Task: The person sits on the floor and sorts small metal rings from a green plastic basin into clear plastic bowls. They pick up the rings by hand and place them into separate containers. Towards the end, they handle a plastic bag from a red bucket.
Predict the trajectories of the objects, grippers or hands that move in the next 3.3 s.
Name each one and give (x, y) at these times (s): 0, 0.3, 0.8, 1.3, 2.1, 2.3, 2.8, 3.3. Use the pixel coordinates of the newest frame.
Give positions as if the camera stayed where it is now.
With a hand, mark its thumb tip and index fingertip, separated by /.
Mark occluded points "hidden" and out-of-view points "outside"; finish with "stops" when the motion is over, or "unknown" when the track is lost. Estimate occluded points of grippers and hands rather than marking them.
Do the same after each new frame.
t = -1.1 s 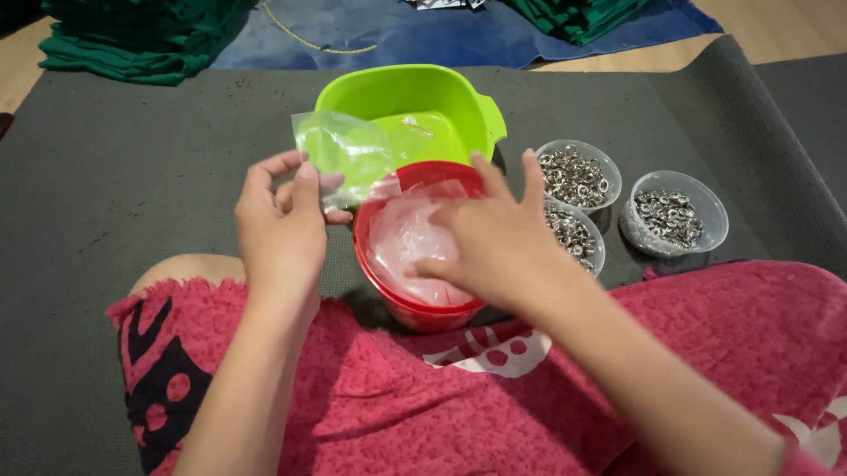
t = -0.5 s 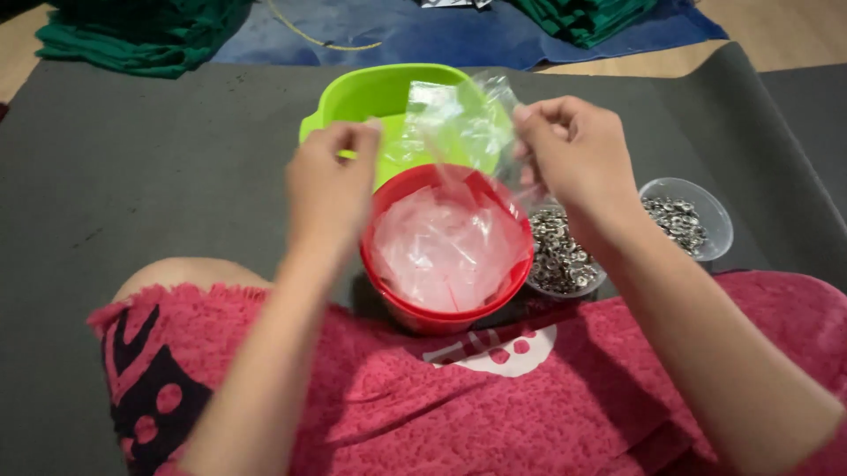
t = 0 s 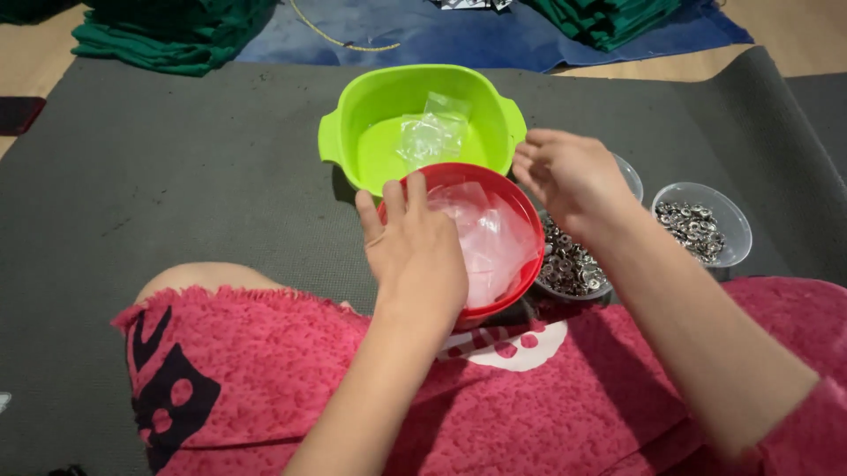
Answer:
clear zip bag with red line: hidden (437, 139) (383, 168) stops
crumpled clear plastic bag: hidden hidden (429, 245) (457, 94) (433, 140) (433, 140) hidden hidden
small clear plastic bag: hidden hidden hidden hidden (294, 179) (312, 173) (314, 174) (306, 86)
bunch of clear plastic bags: hidden hidden hidden hidden (434, 245) (436, 216) (478, 154) (451, 116)
left hand: (437, 250)/(439, 235) (427, 166)/(420, 187) (417, 207)/(417, 193) (404, 220)/(419, 190) (341, 161)/(368, 161) (319, 197)/(313, 180) (308, 198)/(304, 188) (309, 117)/(315, 124)
right hand: (534, 156)/(538, 136) (525, 157)/(519, 140) (450, 313)/(433, 258) (474, 57)/(489, 75) (445, 292)/(427, 269) (470, 243)/(459, 238) (517, 157)/(504, 142) (484, 124)/(485, 127)

